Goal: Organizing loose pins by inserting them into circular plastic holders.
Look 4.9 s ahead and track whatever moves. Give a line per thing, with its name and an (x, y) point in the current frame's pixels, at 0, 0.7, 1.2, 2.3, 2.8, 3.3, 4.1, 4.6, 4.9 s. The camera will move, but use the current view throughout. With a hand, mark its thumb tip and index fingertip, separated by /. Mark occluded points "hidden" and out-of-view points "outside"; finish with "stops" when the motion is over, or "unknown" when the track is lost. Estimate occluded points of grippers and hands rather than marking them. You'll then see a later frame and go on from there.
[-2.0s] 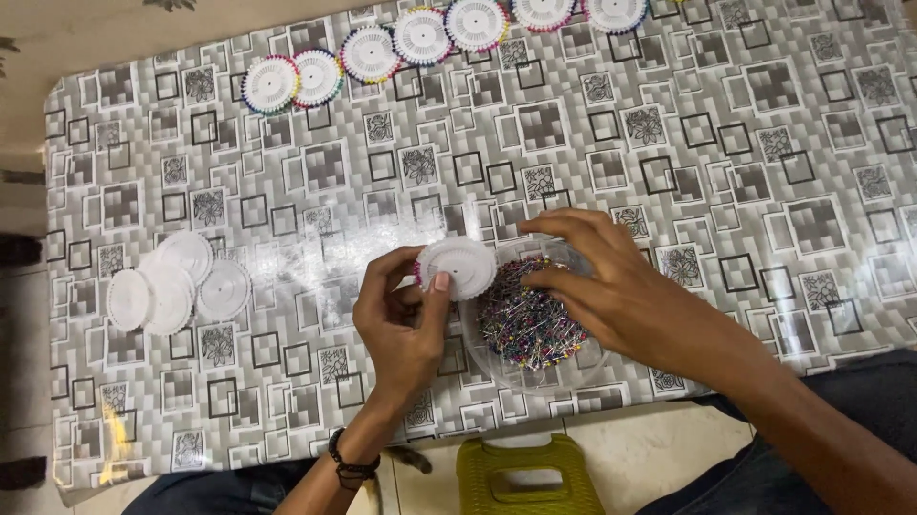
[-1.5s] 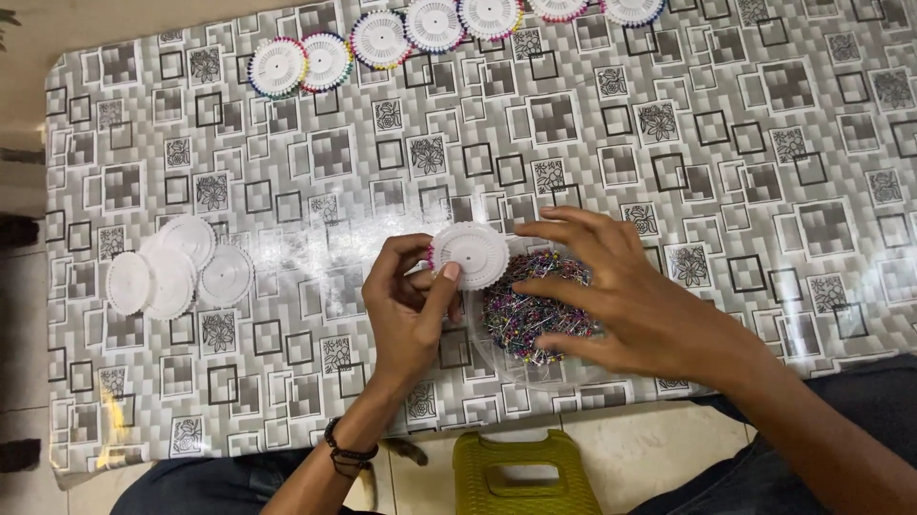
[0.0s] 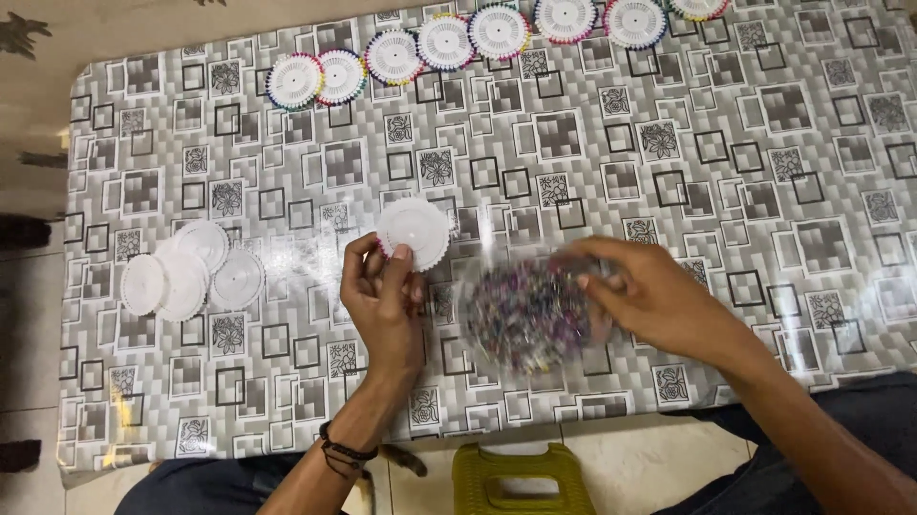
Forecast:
clear plastic bowl of colorful pins: (533, 315) (527, 262) (520, 277) (520, 319) stops
right hand: (584, 285)/(552, 265) (583, 258)/(565, 222) (581, 266)/(556, 229) (533, 320)/(521, 300) (531, 382)/(525, 300) (534, 353)/(535, 308) (539, 323)/(546, 307) (537, 311)/(548, 311) (547, 400)/(528, 279)

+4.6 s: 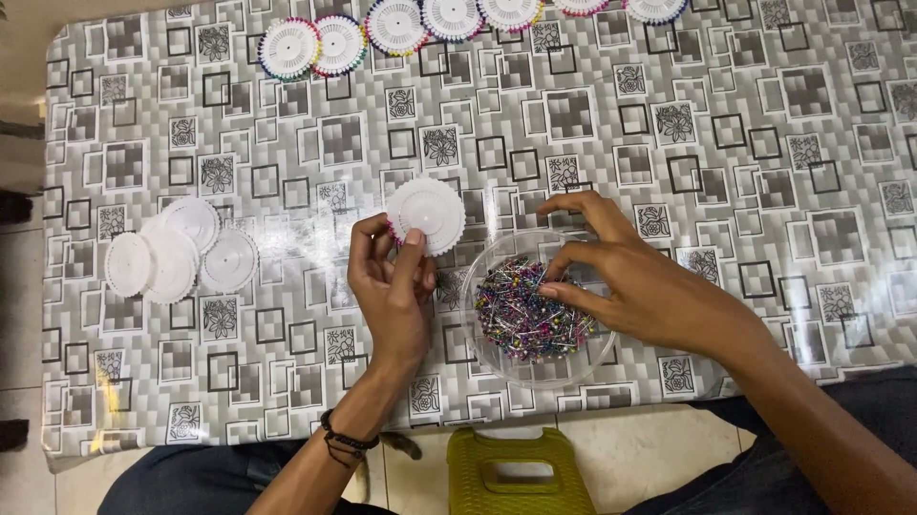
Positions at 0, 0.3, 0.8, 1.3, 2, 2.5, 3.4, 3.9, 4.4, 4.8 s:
right hand: (544, 299)/(555, 299) (551, 390)/(535, 265) (559, 366)/(547, 285) (552, 376)/(541, 277) (553, 354)/(537, 280) (571, 342)/(540, 276) (550, 359)/(538, 255) (552, 349)/(540, 278) (552, 349)/(537, 291) (567, 354)/(560, 293)

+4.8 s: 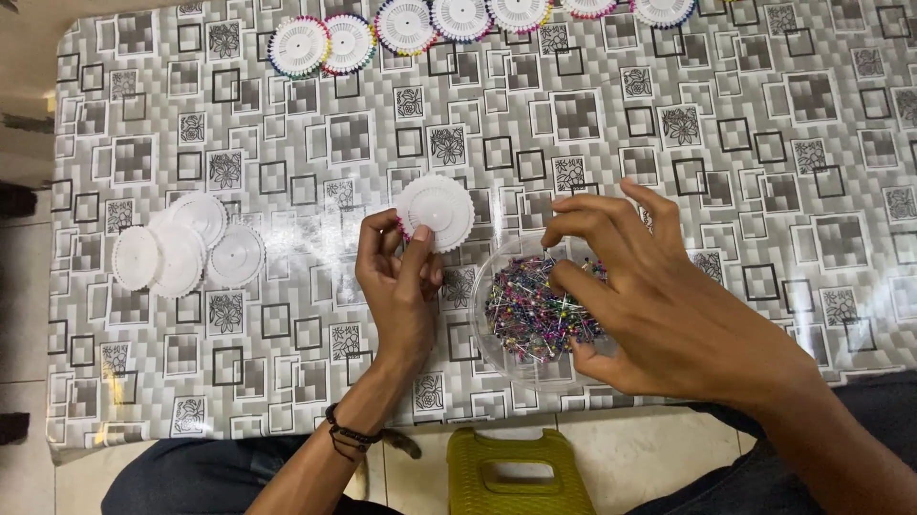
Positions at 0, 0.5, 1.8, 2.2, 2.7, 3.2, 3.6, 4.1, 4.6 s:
right hand: (575, 352)/(569, 291) (551, 341)/(524, 285) (589, 295)/(581, 273) (546, 304)/(541, 292) (575, 307)/(562, 292) (597, 318)/(586, 304) (576, 324)/(562, 309) (583, 322)/(575, 309) (562, 330)/(556, 305)

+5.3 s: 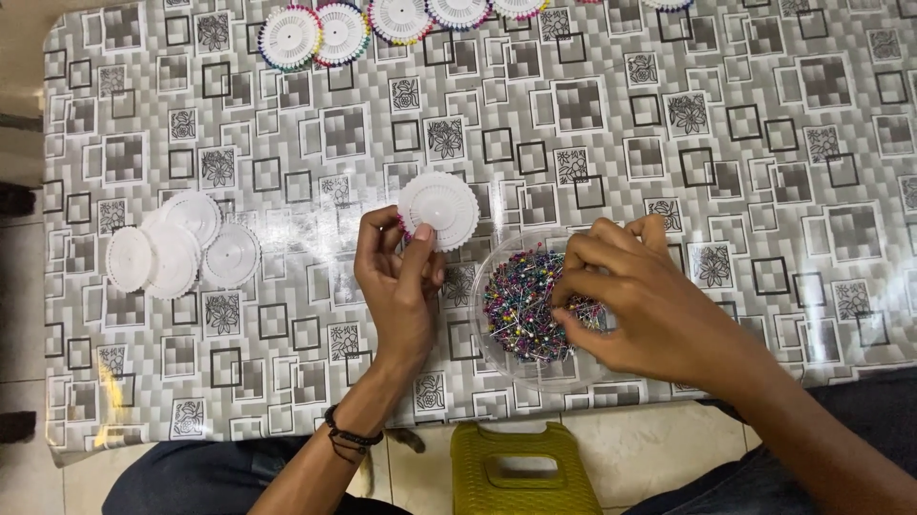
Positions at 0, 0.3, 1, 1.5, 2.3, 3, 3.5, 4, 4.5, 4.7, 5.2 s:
white circular pin holder with a few pink pins: (438, 210) (441, 213) (442, 214) (467, 225) (545, 292) (550, 298) (543, 293) (490, 247) (487, 244) (487, 246) (477, 240)
pink-headed pin: hidden hidden hidden (554, 296) (577, 265) (541, 257) (528, 269) hidden hidden hidden hidden
left hand: (429, 232)/(410, 223) (430, 232)/(411, 223) (433, 233)/(413, 223) (452, 244)/(434, 227) (531, 295)/(534, 258) (535, 299)/(533, 263) (529, 294)/(526, 259) (468, 243)/(464, 213) (466, 241)/(460, 210) (466, 240)/(459, 209) (457, 235)/(450, 203)
right hand: (556, 323)/(558, 312) (553, 320)/(559, 306) (553, 312)/(554, 301) (559, 316)/(557, 294) (581, 276)/(595, 252) (545, 265)/(549, 248) (546, 297)/(540, 265) (611, 296)/(594, 280) (592, 339)/(593, 325) (586, 342)/(590, 316) (552, 340)/(544, 253)

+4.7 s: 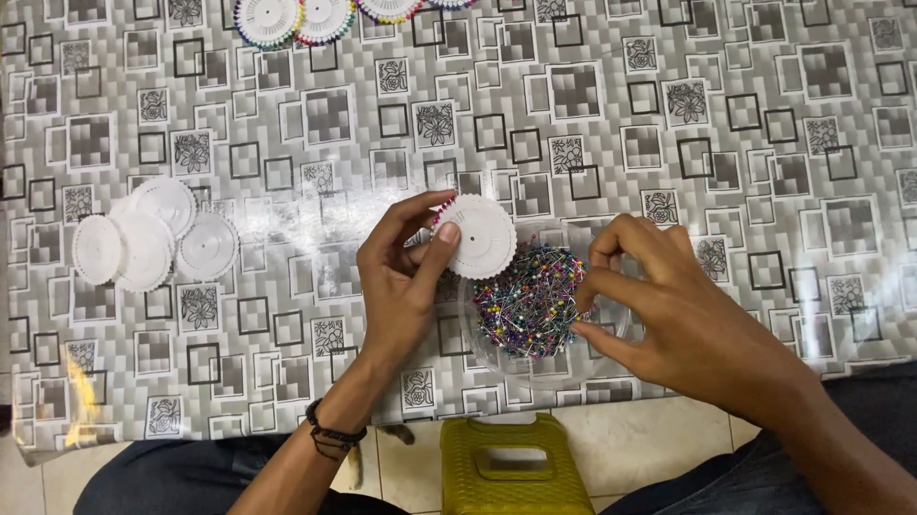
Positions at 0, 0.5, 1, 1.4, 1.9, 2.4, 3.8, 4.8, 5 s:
white circular pin holder with a few pink pins: (476, 237) (465, 231) (466, 231) (466, 232) (511, 286) (513, 266) (521, 290) stops
pink-headed pin: hidden hidden hidden (535, 239) (580, 228) (588, 253) (540, 259) stops
left hand: (454, 231)/(447, 198) (444, 226)/(437, 192) (446, 227)/(439, 192) (444, 227)/(441, 193) (507, 275)/(507, 248) (489, 260)/(483, 235) (516, 290)/(512, 250) stops
right hand: (578, 337)/(582, 311) (543, 336)/(535, 246) (548, 262)/(521, 242) (557, 249)/(535, 237) (590, 238)/(596, 224) (614, 251)/(595, 253) (558, 266)/(548, 250) (548, 275)/(534, 258) (550, 271)/(539, 256)

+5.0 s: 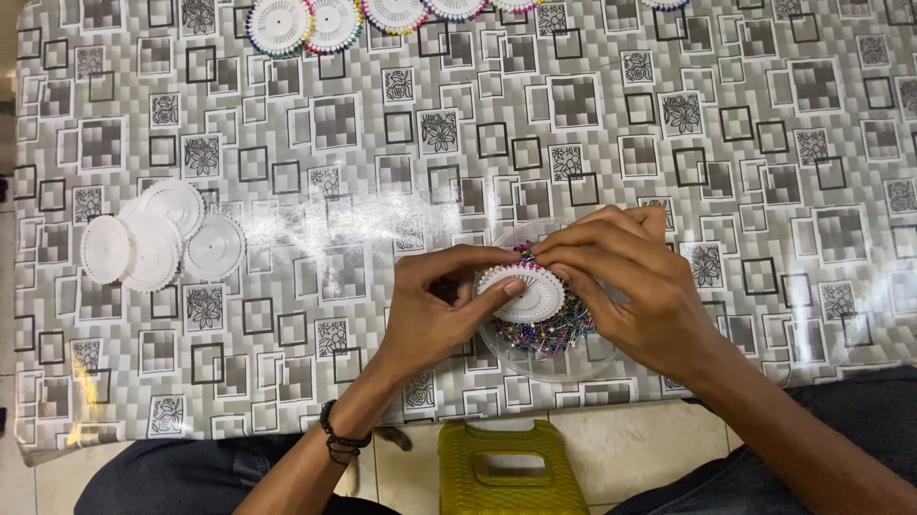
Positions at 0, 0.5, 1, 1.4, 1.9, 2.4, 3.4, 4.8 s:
white circular pin holder with a few pink pins: (520, 293) (519, 292) (512, 283) (468, 242) (459, 236) (459, 239) stops
clear plastic bowl of colorful pins: (553, 300) (553, 300) (553, 300) (553, 300) (541, 297) (562, 279) (580, 273) (580, 273)
left hand: (518, 289)/(514, 256) (517, 287)/(514, 256) (504, 271)/(499, 249) (450, 234)/(438, 210) (440, 225)/(429, 199) (439, 226)/(431, 203) (444, 228)/(434, 206) (442, 228)/(435, 210)
right hand: (549, 273)/(539, 259) (553, 280)/(528, 247) (531, 298)/(537, 259) (573, 268)/(565, 239) (525, 344)/(521, 317) (577, 300)/(576, 259) (559, 313)/(559, 270) (614, 237)/(603, 223)

